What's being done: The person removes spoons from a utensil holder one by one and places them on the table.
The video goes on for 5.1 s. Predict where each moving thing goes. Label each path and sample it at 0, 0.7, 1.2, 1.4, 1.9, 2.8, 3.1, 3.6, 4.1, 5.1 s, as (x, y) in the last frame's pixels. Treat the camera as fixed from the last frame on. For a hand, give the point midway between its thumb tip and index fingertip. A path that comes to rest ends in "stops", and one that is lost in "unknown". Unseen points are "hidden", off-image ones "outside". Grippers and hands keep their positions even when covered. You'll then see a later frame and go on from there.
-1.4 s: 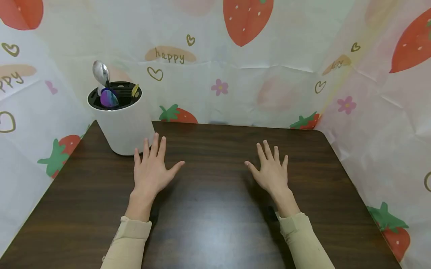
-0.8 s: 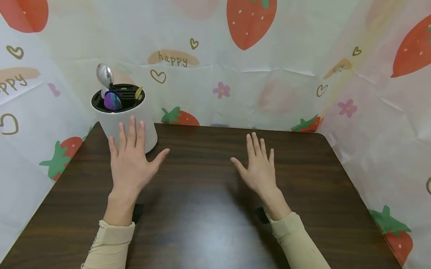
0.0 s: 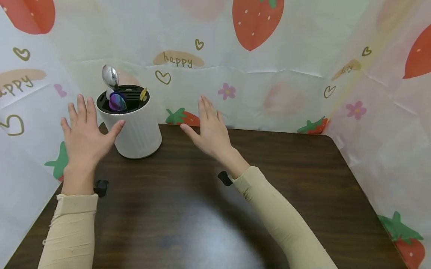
white utensil holder with black top: (131, 124) (131, 124) (131, 124) (131, 124) (137, 126) (176, 137) (192, 140) (208, 145) (212, 149) (212, 149)
gold spoon: (143, 94) (143, 94) (143, 94) (143, 94) (152, 96) (196, 108) (215, 112) (233, 117) (238, 120) (239, 121)
iridescent spoon with ornate handle: (117, 102) (117, 102) (117, 102) (117, 102) (126, 104) (172, 117) (192, 121) (210, 127) (215, 130) (215, 131)
left hand: (111, 111) (112, 106) (111, 106) (112, 107) (120, 109) (160, 120) (177, 124) (193, 128) (198, 131) (201, 130)
right hand: (190, 113) (156, 104) (147, 104) (146, 104) (153, 106) (193, 118) (210, 121) (227, 126) (232, 130) (240, 120)

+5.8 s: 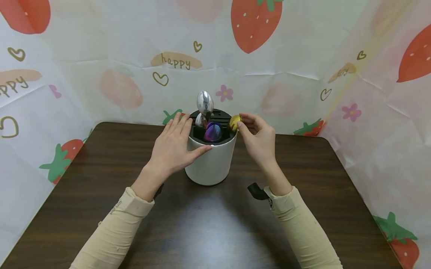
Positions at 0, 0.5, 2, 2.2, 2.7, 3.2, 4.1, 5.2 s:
gold spoon: (234, 122) (233, 120) (286, 119) (287, 129) (261, 158) (249, 172) (238, 170) (234, 174)
right hand: (234, 120) (234, 118) (307, 111) (308, 118) (275, 136) (255, 143) (239, 141) (233, 148)

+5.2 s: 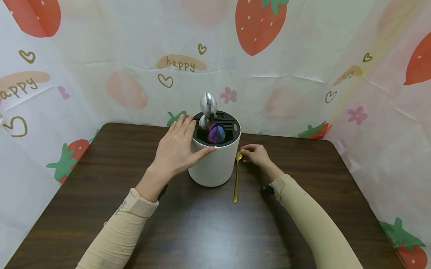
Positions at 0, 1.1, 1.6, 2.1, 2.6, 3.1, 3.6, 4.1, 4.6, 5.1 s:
iridescent spoon with ornate handle: (216, 134) (216, 134) (216, 134) (216, 134) (216, 134) (215, 134) (215, 134) (218, 132) (223, 126) (232, 122)
right hand: (237, 149) (246, 141) (250, 129) (231, 129) (216, 134) (214, 134) (216, 133) (219, 127) (226, 121) (239, 112)

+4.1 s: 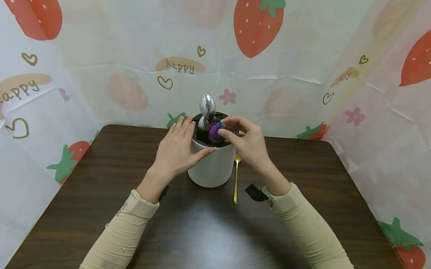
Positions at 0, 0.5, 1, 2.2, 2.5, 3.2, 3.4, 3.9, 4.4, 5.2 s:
iridescent spoon with ornate handle: (217, 133) (222, 127) (230, 123) (267, 134) (265, 149) (257, 173) (257, 175) (255, 173) (251, 174) (250, 177)
right hand: (218, 128) (224, 122) (238, 113) (291, 116) (283, 130) (265, 143) (261, 144) (254, 142) (250, 146) (246, 149)

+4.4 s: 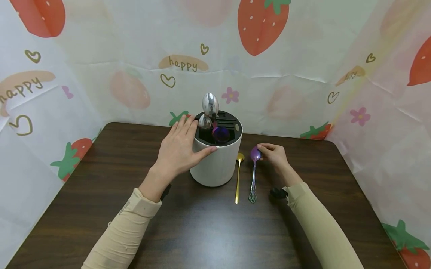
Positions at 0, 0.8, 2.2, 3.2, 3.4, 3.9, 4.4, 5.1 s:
right hand: (252, 145) (248, 149) (258, 144) (241, 129) (232, 130) (220, 133) (220, 133) (225, 128)

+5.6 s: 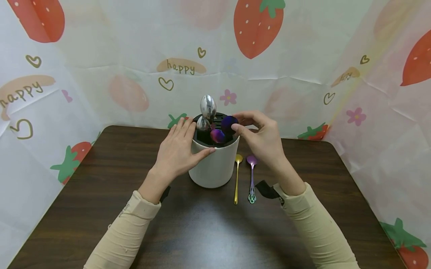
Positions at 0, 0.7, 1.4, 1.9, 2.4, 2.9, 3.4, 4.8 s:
dark purple spoon with plain handle: (229, 125) (239, 115) (256, 112) (281, 112) (291, 135) (283, 154) (272, 167) (266, 179)
right hand: (229, 123) (241, 112) (269, 99) (299, 99) (304, 115) (290, 130) (273, 140) (264, 151)

